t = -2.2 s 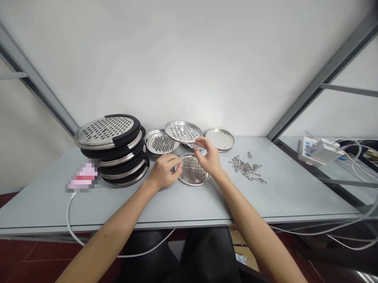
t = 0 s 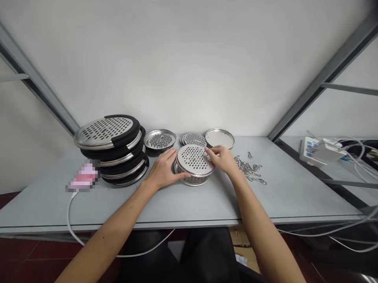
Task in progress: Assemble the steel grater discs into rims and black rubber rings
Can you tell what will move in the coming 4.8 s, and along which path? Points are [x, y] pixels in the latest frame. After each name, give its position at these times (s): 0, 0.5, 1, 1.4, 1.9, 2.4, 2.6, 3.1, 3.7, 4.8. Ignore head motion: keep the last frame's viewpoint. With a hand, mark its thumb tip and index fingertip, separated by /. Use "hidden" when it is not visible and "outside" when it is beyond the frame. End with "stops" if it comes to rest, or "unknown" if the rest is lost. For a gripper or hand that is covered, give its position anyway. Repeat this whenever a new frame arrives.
perforated steel lid: [195, 160] [193, 165] [192, 168] [192, 168] [191, 167] [191, 168] [191, 168] [191, 168] [190, 158] [190, 152]
steel tray with grater insert: [193, 174] [192, 173] [192, 171] [192, 172] [191, 171] [190, 171] [191, 171] [191, 171] [191, 163] [191, 155]
left hand: [188, 176]/[180, 150] [188, 181]/[184, 162] [186, 185]/[182, 164] [185, 185]/[181, 164] [185, 184]/[180, 163] [185, 184]/[180, 163] [185, 184]/[179, 160] [185, 187]/[182, 159] [183, 166]/[179, 159] [179, 162]/[180, 157]
right hand: [205, 148]/[206, 155] [200, 157]/[207, 168] [199, 159]/[206, 169] [199, 160]/[204, 166] [198, 160]/[198, 159] [198, 161]/[198, 160] [197, 163]/[197, 158] [195, 164]/[197, 158] [204, 152]/[196, 152] [200, 157]/[201, 145]

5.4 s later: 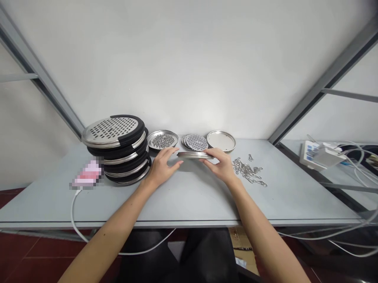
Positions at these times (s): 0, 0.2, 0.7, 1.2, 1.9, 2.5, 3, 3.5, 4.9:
perforated steel lid: [195, 153] [191, 158] [191, 152] [192, 157] [192, 152] [192, 155] [191, 146] [190, 160] [191, 162]
steel tray with grater insert: [195, 156] [191, 162] [191, 156] [192, 160] [192, 155] [192, 159] [190, 157] [190, 163] [190, 169]
left hand: [180, 161]/[180, 150] [183, 163]/[185, 157] [175, 158]/[178, 151] [180, 161]/[184, 155] [182, 161]/[182, 148] [180, 160]/[184, 154] [178, 154]/[177, 147] [180, 157]/[180, 151] [185, 176]/[183, 157]
right hand: [201, 159]/[200, 154] [197, 162]/[194, 158] [201, 159]/[201, 153] [198, 161]/[196, 156] [203, 158]/[201, 152] [199, 161]/[198, 153] [207, 152]/[202, 150] [197, 168]/[195, 161] [191, 175]/[188, 170]

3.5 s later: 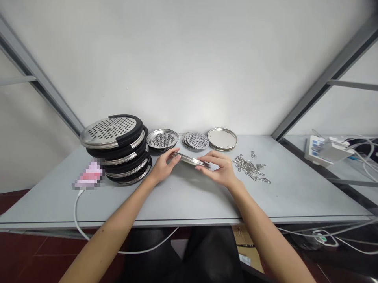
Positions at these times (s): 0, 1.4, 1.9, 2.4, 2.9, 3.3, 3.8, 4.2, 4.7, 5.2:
perforated steel lid: [191, 158] [192, 161] [191, 160] [192, 161] [196, 163] [201, 164] stops
steel tray with grater insert: [190, 161] [191, 167] [191, 167] [192, 167] [196, 168] [201, 168] stops
left hand: [180, 156]/[181, 150] [186, 175]/[184, 155] [184, 168]/[185, 157] [185, 170]/[183, 157] [188, 172]/[186, 158] [188, 170]/[187, 158] [188, 171]/[189, 161] [188, 171]/[190, 161] [186, 166]/[188, 158] [171, 135]/[157, 127]
right hand: [198, 166]/[196, 160] [192, 173]/[189, 168] [192, 175]/[188, 164] [196, 165]/[197, 155] [203, 160]/[202, 155] [213, 156]/[210, 154] [210, 173]/[207, 154] [210, 169]/[207, 155] [209, 167]/[207, 155] [210, 165]/[206, 156]

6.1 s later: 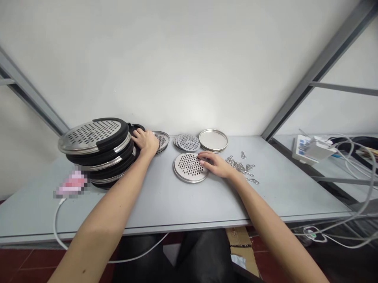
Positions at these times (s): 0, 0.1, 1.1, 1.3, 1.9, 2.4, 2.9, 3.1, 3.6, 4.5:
perforated steel lid: [191, 166] [191, 166] [191, 166] [191, 167] [195, 164] [207, 153] [193, 164] [187, 167] stops
steel tray with grater insert: [191, 170] [191, 170] [191, 170] [191, 171] [195, 169] [206, 156] [193, 168] [187, 170] hidden hidden
black rubber holder: [136, 131] [137, 131] [175, 131] [174, 146] [167, 161] [170, 172] [172, 168] [171, 168] [171, 170] [175, 172]
left hand: [150, 136]/[147, 134] [149, 136]/[149, 134] [174, 150]/[187, 147] [170, 163]/[179, 149] [160, 174]/[169, 166] [159, 181]/[165, 178] [155, 171]/[166, 161] [159, 169]/[168, 162] [175, 184]/[178, 166] [172, 185]/[177, 166]
right hand: [200, 162]/[196, 158] [200, 162]/[196, 158] [199, 165]/[196, 157] [196, 178]/[192, 159] [195, 181]/[191, 164] [213, 158]/[209, 154] [196, 181]/[194, 168] [193, 184]/[188, 173] [199, 172]/[196, 158] [198, 186]/[193, 160]

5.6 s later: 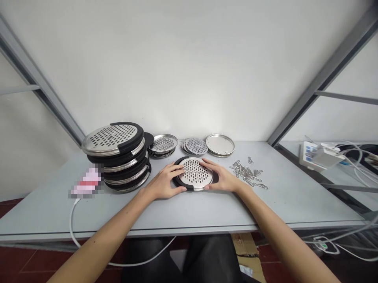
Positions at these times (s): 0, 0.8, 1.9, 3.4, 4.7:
left hand: [185, 190]/[187, 171] [185, 188]/[182, 160] [190, 196]/[183, 161] [188, 198]/[185, 160] [186, 196]/[186, 163]
right hand: [206, 190]/[199, 162] [206, 187]/[203, 160] [202, 195]/[199, 161] stops

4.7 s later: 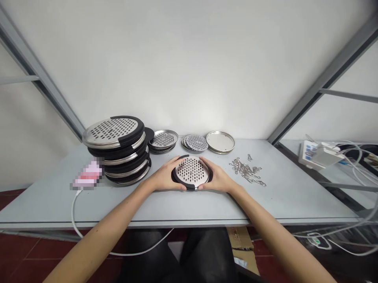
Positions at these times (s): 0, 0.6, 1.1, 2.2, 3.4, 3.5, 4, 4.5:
perforated steel lid: [192, 171] [195, 163] [196, 161] [172, 163] stops
black rubber holder: [184, 174] [188, 170] [192, 166] [178, 171] stops
left hand: [185, 191]/[186, 158] [186, 176]/[187, 163] [181, 170]/[186, 161] [182, 180]/[185, 171] [180, 179]/[183, 166] stops
right hand: [199, 189]/[199, 156] [203, 179]/[201, 158] [208, 167]/[205, 156] [204, 173]/[200, 164] [205, 172]/[200, 166] [204, 172]/[200, 167] [206, 168]/[203, 164] [216, 147]/[215, 142]

